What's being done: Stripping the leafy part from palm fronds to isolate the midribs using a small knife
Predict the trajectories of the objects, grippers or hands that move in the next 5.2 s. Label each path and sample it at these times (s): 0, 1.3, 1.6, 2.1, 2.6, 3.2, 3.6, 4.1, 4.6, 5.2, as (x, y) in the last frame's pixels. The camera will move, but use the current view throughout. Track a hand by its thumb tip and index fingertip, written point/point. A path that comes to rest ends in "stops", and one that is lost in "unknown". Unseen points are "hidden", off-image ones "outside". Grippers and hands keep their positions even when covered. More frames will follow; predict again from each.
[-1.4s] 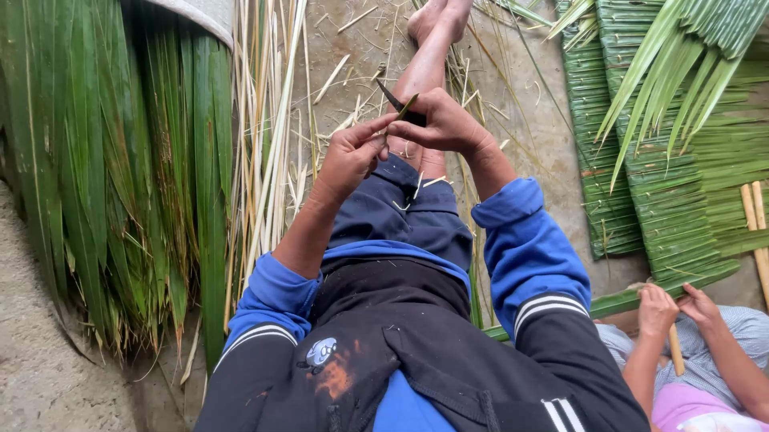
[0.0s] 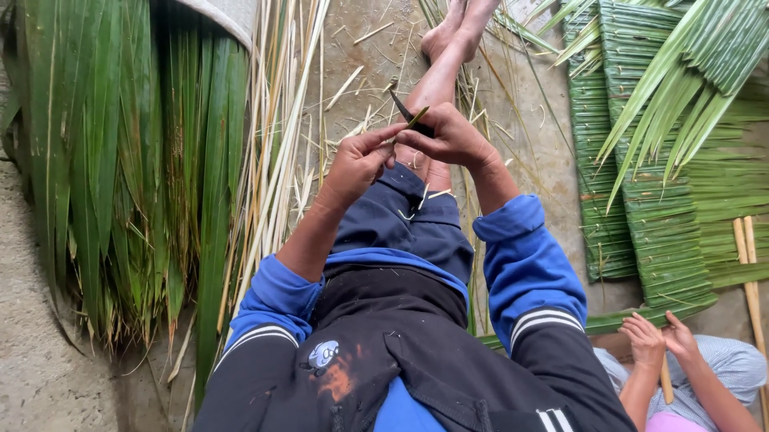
small knife with wooden handle: (416, 124) (410, 129) (409, 131) (409, 134) (410, 140) (408, 139) (407, 133) (430, 132) (394, 205) (405, 208)
thin green palm midrib strip: (392, 139) (390, 147) (389, 148) (388, 149) (389, 151) (386, 153) (382, 148) (373, 152) (368, 157) (370, 161)
left hand: (389, 145)/(401, 124) (386, 153)/(397, 133) (384, 151)/(396, 133) (383, 155)/(393, 135) (384, 157)/(396, 138) (386, 157)/(396, 137) (384, 149)/(392, 127) (377, 142)/(383, 119) (374, 136)/(382, 115) (383, 135)/(390, 117)
right hand: (397, 137)/(420, 146) (396, 145)/(418, 150) (396, 142)/(419, 149) (393, 146)/(420, 150) (394, 149)/(426, 148) (395, 150)/(423, 148) (392, 139)/(416, 148) (437, 129)/(423, 147) (389, 189)/(387, 172) (406, 112)/(405, 101)

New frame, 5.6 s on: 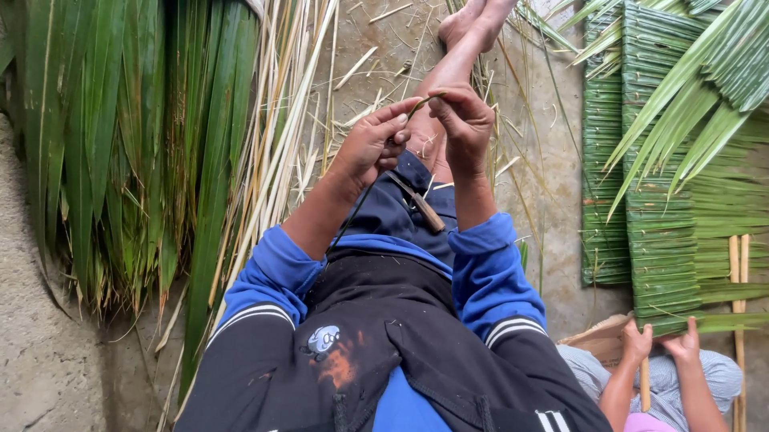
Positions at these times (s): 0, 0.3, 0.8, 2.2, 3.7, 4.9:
thin green palm midrib strip: (388, 144) (388, 142) (389, 138) (404, 125) (402, 129) (396, 129)
left hand: (402, 115)/(413, 97) (401, 112)/(412, 99) (400, 107)/(409, 96) (427, 64)/(417, 99) (420, 82)/(427, 64) (405, 57)/(399, 93)
right hand: (428, 99)/(431, 94) (429, 110)/(430, 103) (430, 122)/(432, 114) (433, 115)/(442, 107) (417, 122)/(422, 109) (400, 143)/(406, 133)

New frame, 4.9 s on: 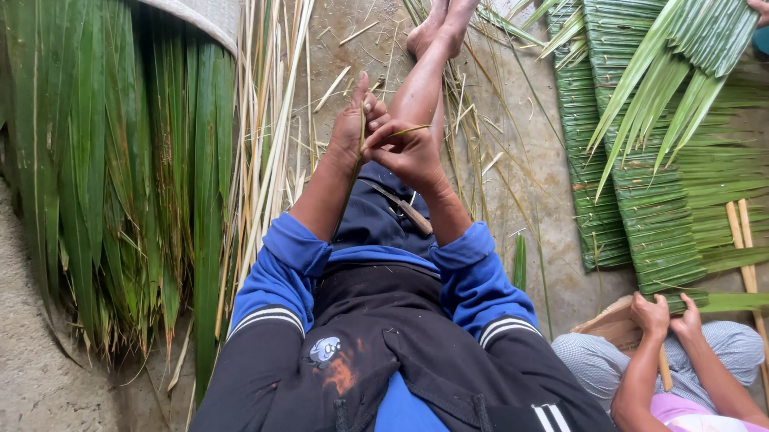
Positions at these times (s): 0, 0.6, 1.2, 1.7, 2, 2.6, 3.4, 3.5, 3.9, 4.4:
left hand: (360, 75)/(360, 110) (360, 90)/(372, 118) (359, 92)/(370, 122) (357, 92)/(367, 120) (353, 90)/(362, 120) (347, 88)/(360, 118) (344, 85)/(357, 115) stops
right hand: (367, 156)/(370, 147) (369, 141)/(371, 129) (365, 147)/(371, 133) (362, 150)/(369, 137) (357, 155)/(363, 142) (357, 162)/(362, 152) stops

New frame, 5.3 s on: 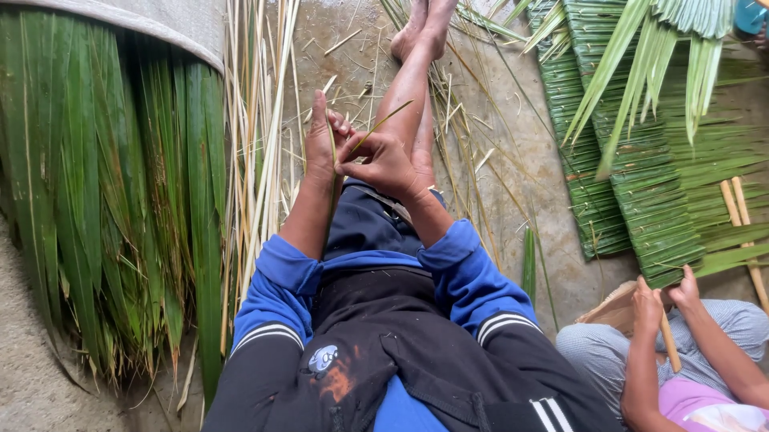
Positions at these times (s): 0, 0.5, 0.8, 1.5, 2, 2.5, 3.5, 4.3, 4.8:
thin green palm midrib strip: (335, 164) (335, 165) (333, 165) (328, 159) (331, 157) (333, 161) (343, 143) (338, 164) (340, 155)
left hand: (311, 96)/(329, 124) (312, 97)/(329, 124) (310, 93)/(327, 122) (317, 108)/(328, 137) (317, 103)/(329, 133) (318, 96)/(325, 121) (331, 92)/(342, 121) (313, 86)/(324, 111) (336, 101)/(345, 134)
right hand: (333, 172)/(335, 160) (332, 174)/(336, 161) (330, 171)/(333, 157) (327, 165)/(332, 150) (326, 162)/(333, 146) (337, 168)/(337, 156) (348, 144)/(352, 135) (342, 171)/(344, 159) (346, 156)/(348, 146)

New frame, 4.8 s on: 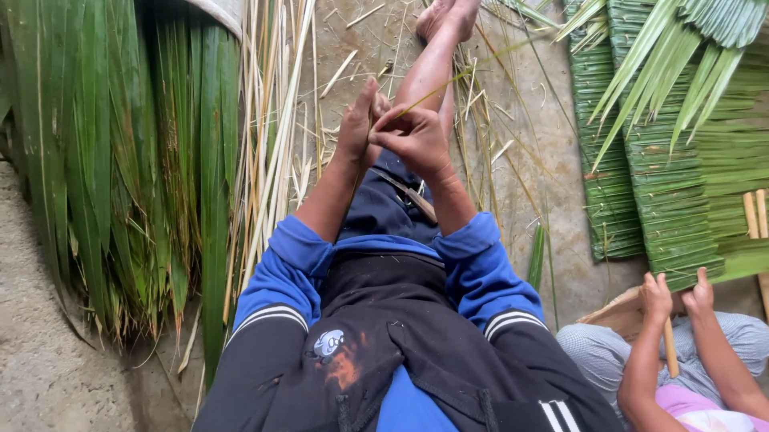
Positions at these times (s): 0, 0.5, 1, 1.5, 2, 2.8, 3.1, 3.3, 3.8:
thin green palm midrib strip: (368, 137) (366, 141) (359, 149) (368, 120) (367, 126) (363, 149) (369, 133) (366, 128) (362, 145)
left hand: (369, 81)/(374, 116) (356, 75)/(361, 104) (342, 70)/(350, 100) (369, 75)/(374, 96) (358, 74)/(366, 97) (354, 68)/(361, 93) (366, 75)/(370, 106) (359, 76)/(365, 107) (346, 71)/(353, 101)
right hand: (374, 139)/(378, 128) (370, 145)/(375, 133) (362, 158)/(365, 145) (374, 122)/(378, 110) (374, 131)/(378, 116) (366, 157)/(371, 143) (366, 136)/(377, 121) (371, 131)/(376, 119) (365, 150)/(370, 136)

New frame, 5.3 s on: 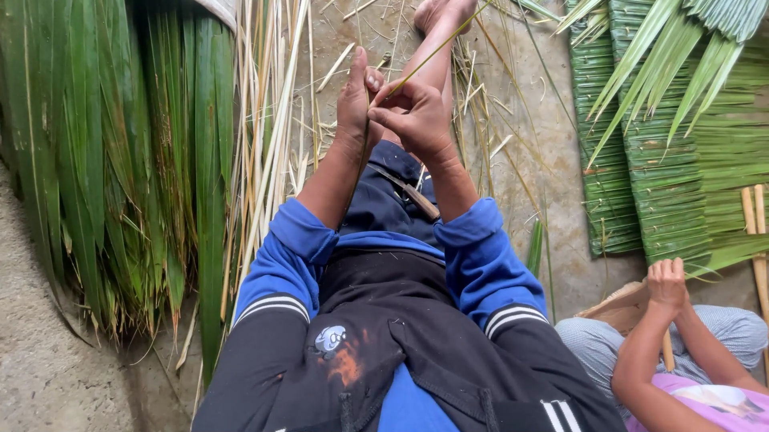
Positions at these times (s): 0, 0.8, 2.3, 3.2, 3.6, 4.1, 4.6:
thin green palm midrib strip: (368, 113) (367, 134) (366, 135) (369, 115) (363, 130) (374, 106) (377, 106)
right hand: (373, 117)/(377, 100) (372, 139)/(374, 128) (370, 141)/(376, 126) (373, 118)/(377, 102) (368, 135)/(373, 122) (381, 106)/(385, 93) (383, 110)/(390, 98)

